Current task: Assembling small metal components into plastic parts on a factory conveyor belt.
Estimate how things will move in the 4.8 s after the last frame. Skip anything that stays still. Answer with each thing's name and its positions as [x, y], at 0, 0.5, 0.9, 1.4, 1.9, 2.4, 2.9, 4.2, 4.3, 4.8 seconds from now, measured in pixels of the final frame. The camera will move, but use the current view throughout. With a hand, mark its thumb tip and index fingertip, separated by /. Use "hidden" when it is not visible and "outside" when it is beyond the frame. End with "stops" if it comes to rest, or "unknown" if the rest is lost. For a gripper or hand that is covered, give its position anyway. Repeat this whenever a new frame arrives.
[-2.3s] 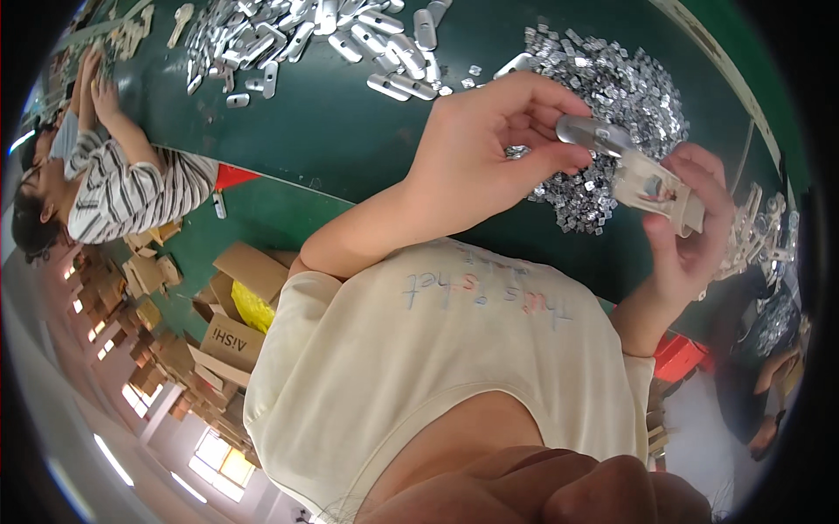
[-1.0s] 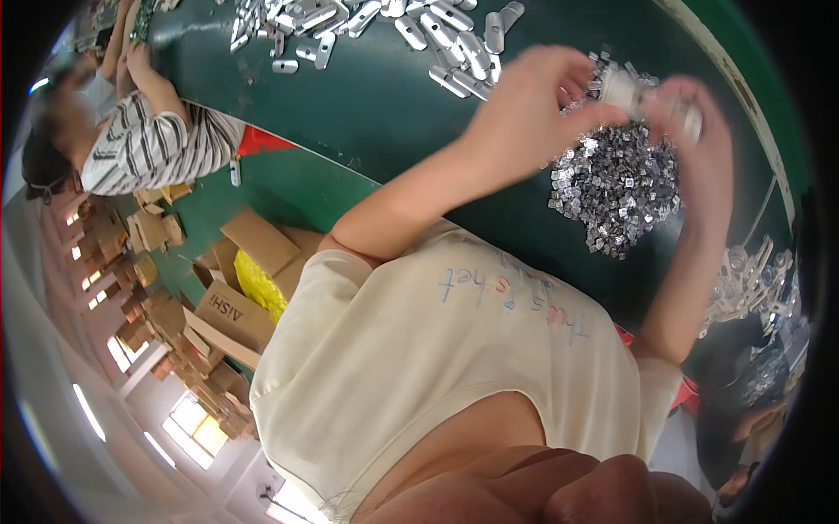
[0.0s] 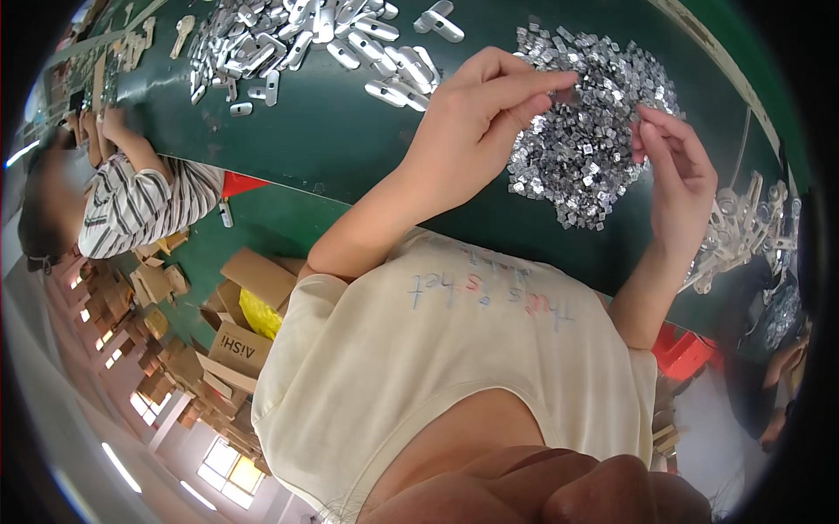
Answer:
silver oblong cover plate: [564, 94] [592, 125] [595, 139] [594, 155] [562, 121] [581, 124] [569, 135] hidden hidden hidden
small square silver button: hidden [642, 155] [626, 165] [608, 162] [568, 123] [589, 126] hidden hidden hidden hidden
cream plastic housing: hidden hidden hidden hidden [718, 220] [730, 175] [620, 168] outside outside hidden
left hand: [533, 97]/[564, 71] [583, 148]/[588, 99] [568, 154]/[581, 112] [575, 174]/[591, 136] [554, 140]/[554, 100] [565, 138]/[573, 100] [547, 158]/[566, 118] [536, 82]/[485, 18] [522, 91]/[498, 39] [531, 132]/[537, 108]
right hand: [643, 131]/[643, 107] [641, 167]/[645, 134] [634, 173]/[648, 159] [605, 201]/[616, 176] [704, 223]/[720, 210] [756, 176]/[735, 129] [618, 188]/[639, 143] outside unknown

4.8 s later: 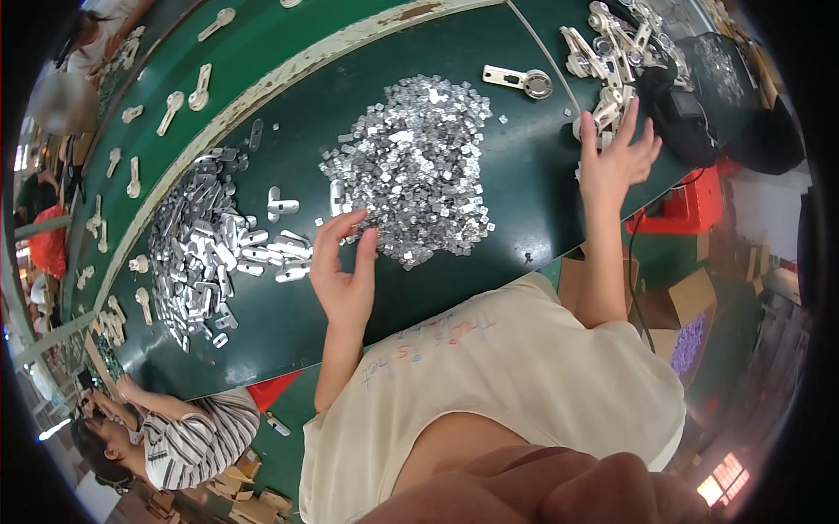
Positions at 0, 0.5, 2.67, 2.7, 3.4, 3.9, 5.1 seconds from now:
bunch of cream plastic housings: [606, 115] [562, 73] hidden hidden hidden hidden hidden
silver oblong cover plate: hidden hidden [356, 210] [358, 211] [354, 211] [364, 202] [388, 212]
small square silver button: hidden hidden [376, 201] [377, 201] [358, 207] [368, 199] hidden
cream plastic housing: hidden hidden hidden hidden [489, 37] [449, 73] [404, 206]
left hand: [373, 233]/[362, 215] [370, 253]/[361, 241] [361, 219]/[350, 194] [365, 220]/[353, 195] [357, 231]/[340, 207] [366, 225]/[345, 199] [387, 246]/[362, 211]
right hand: [583, 117]/[635, 101] [556, 58]/[585, 54] [395, 200]/[373, 177] [390, 202]/[367, 178] [495, 43]/[485, 20] [458, 64]/[412, 75] [419, 216]/[388, 183]

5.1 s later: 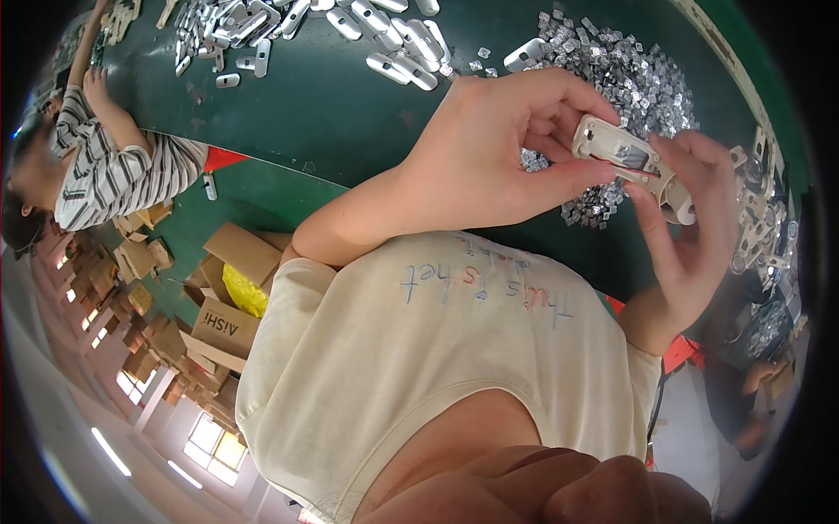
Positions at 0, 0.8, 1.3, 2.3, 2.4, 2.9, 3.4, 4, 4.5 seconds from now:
silver oblong cover plate: [627, 155] [599, 93] hidden hidden hidden hidden hidden hidden hidden
cream plastic housing: [634, 165] [615, 103] hidden hidden hidden hidden hidden hidden hidden
silver oblong cover plate: [426, 4] [426, 4] [449, 9] [604, 105] [613, 123] [619, 135] [602, 124] [619, 126] [630, 153]
small square silver button: hidden hidden hidden [662, 158] [652, 149] [628, 143] [602, 125] [625, 129] hidden
cream plastic housing: hidden hidden hidden hidden hidden hidden [731, 159] [713, 156] [627, 166]
left hand: [590, 175]/[608, 121] [577, 109]/[557, 77] [452, 13]/[437, 4] [585, 108]/[595, 85] [595, 128]/[598, 95] [604, 145]/[622, 117] [585, 139]/[595, 98] [590, 142]/[606, 96] [565, 160]/[608, 120]
right hand: [635, 188]/[660, 144] [607, 114]/[622, 91] [623, 87]/[628, 58] [656, 168]/[665, 138] [658, 161]/[666, 142] [620, 172]/[634, 157] [708, 152]/[729, 167] [713, 194]/[707, 127] [632, 180]/[673, 148]

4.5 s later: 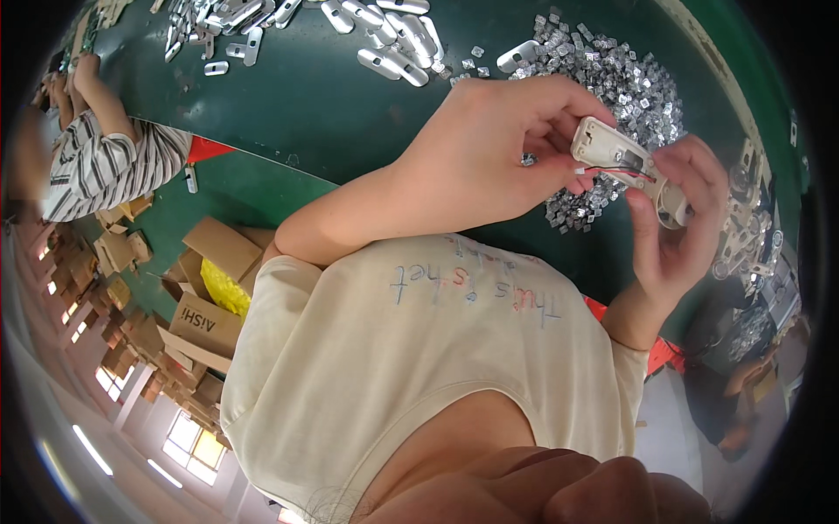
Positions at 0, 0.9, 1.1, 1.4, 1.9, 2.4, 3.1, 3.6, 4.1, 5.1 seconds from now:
silver oblong cover plate: [623, 157] [583, 91] hidden hidden hidden hidden hidden hidden hidden hidden
cream plastic housing: [629, 168] [595, 104] outside hidden hidden hidden hidden hidden hidden hidden
silver oblong cover plate: hidden hidden hidden outside [588, 100] [613, 122] [592, 117] [585, 121] [559, 97] [506, 48]
small square silver button: hidden hidden hidden hidden [649, 127] [645, 157] [632, 142] [599, 130] hidden hidden
left hand: [557, 162]/[601, 125] [572, 115]/[557, 75] [411, 3]/outside [402, 1]/outside [576, 94]/[585, 79] [587, 111]/[597, 84] [587, 99]/[604, 97] [575, 132]/[585, 116] [559, 122]/[558, 91] [504, 64]/[498, 45]
right hand: [622, 184]/[665, 155] [598, 110]/[619, 95] [702, 10]/[707, 13] [629, 119]/[637, 90] [652, 133]/[646, 109] [646, 174]/[652, 136] [628, 155]/[647, 135] [604, 160]/[607, 144] [581, 128]/[589, 114] unknown

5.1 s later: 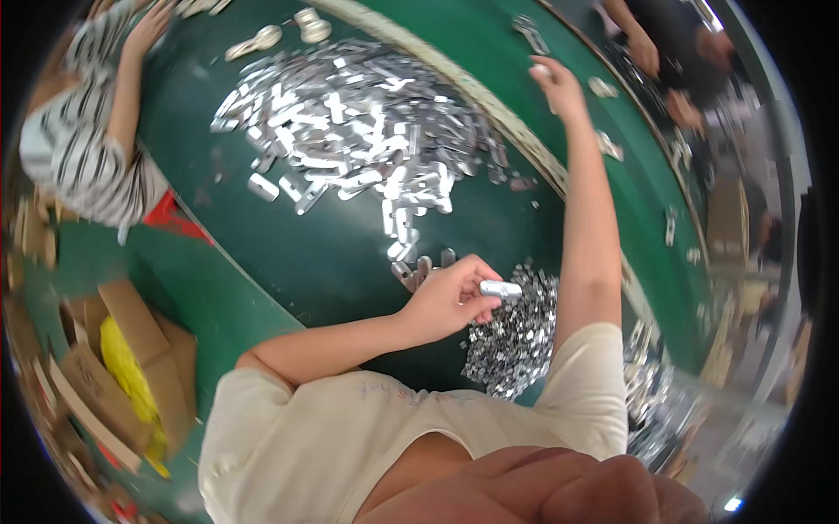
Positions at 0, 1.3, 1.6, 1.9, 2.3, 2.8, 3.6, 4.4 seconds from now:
silver oblong cover plate: [499, 290] [487, 287] [490, 291] [497, 295] [520, 340] [530, 374] [524, 374] [520, 315]
small square silver button: hidden [492, 289] [495, 293] [501, 296] [524, 342] hidden hidden hidden
cream plastic housing: hidden [615, 184] [607, 187] [615, 197] [563, 357] [535, 377] [526, 378] [531, 323]
left hand: [495, 300]/[495, 285] [481, 297]/[487, 276] [481, 299]/[489, 278] [487, 305]/[494, 284] [500, 352]/[516, 329] [508, 386]/[519, 363] [516, 382]/[520, 364] [501, 327]/[497, 308]
right hand: [530, 71]/[529, 61] [609, 209]/[616, 184] [621, 201]/[614, 169] [615, 209]/[634, 204] [562, 368]/[581, 342] [530, 385]/[548, 369] [524, 385]/[540, 373] [519, 325]/[536, 311]

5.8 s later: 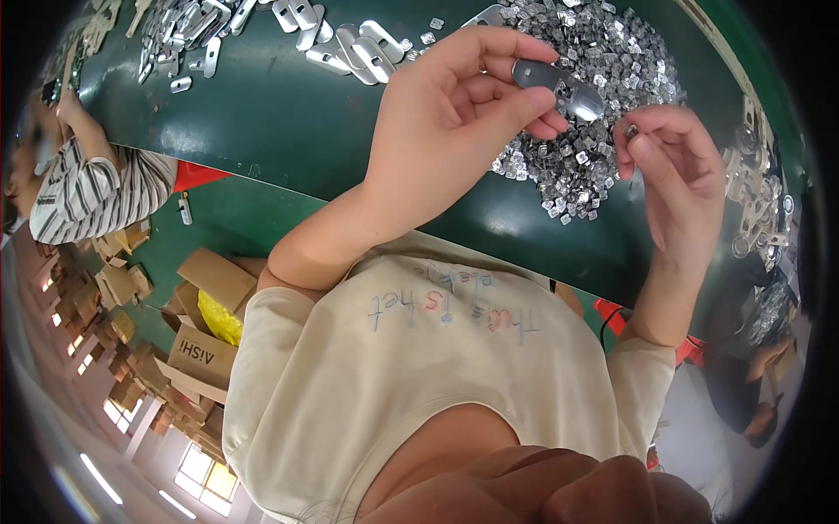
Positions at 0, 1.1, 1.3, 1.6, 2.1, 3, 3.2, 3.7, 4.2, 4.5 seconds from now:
silver oblong cover plate: [558, 89] [568, 143] [573, 155] [561, 147] [591, 136] [552, 114] [539, 113] [545, 110] [575, 136] [565, 154]
small square silver button: [631, 131] [573, 145] [578, 156] [567, 149] [603, 140] [559, 115] [545, 114] [552, 111] [582, 138] hidden
cream plastic housing: hidden hidden [715, 194] [729, 180] [676, 164] [654, 51] hidden hidden hidden hidden
cream plastic housing: hidden hidden hidden [716, 143] [716, 143] [716, 143] [716, 143] [699, 140] [691, 169] [610, 194]
left hand: [544, 97]/[547, 53] [552, 158]/[558, 120] [559, 166]/[561, 124] [549, 165]/[554, 127] [560, 156]/[573, 107] [527, 132]/[532, 92] [521, 132]/[522, 94] [525, 132]/[530, 92] [552, 153]/[566, 113] [553, 174]/[572, 133]
right hand: [634, 145]/[632, 114] [669, 147]/[670, 113] [728, 168]/[747, 157] [732, 161]/[740, 151] [668, 187]/[724, 138] [684, 62]/[641, 68] unknown

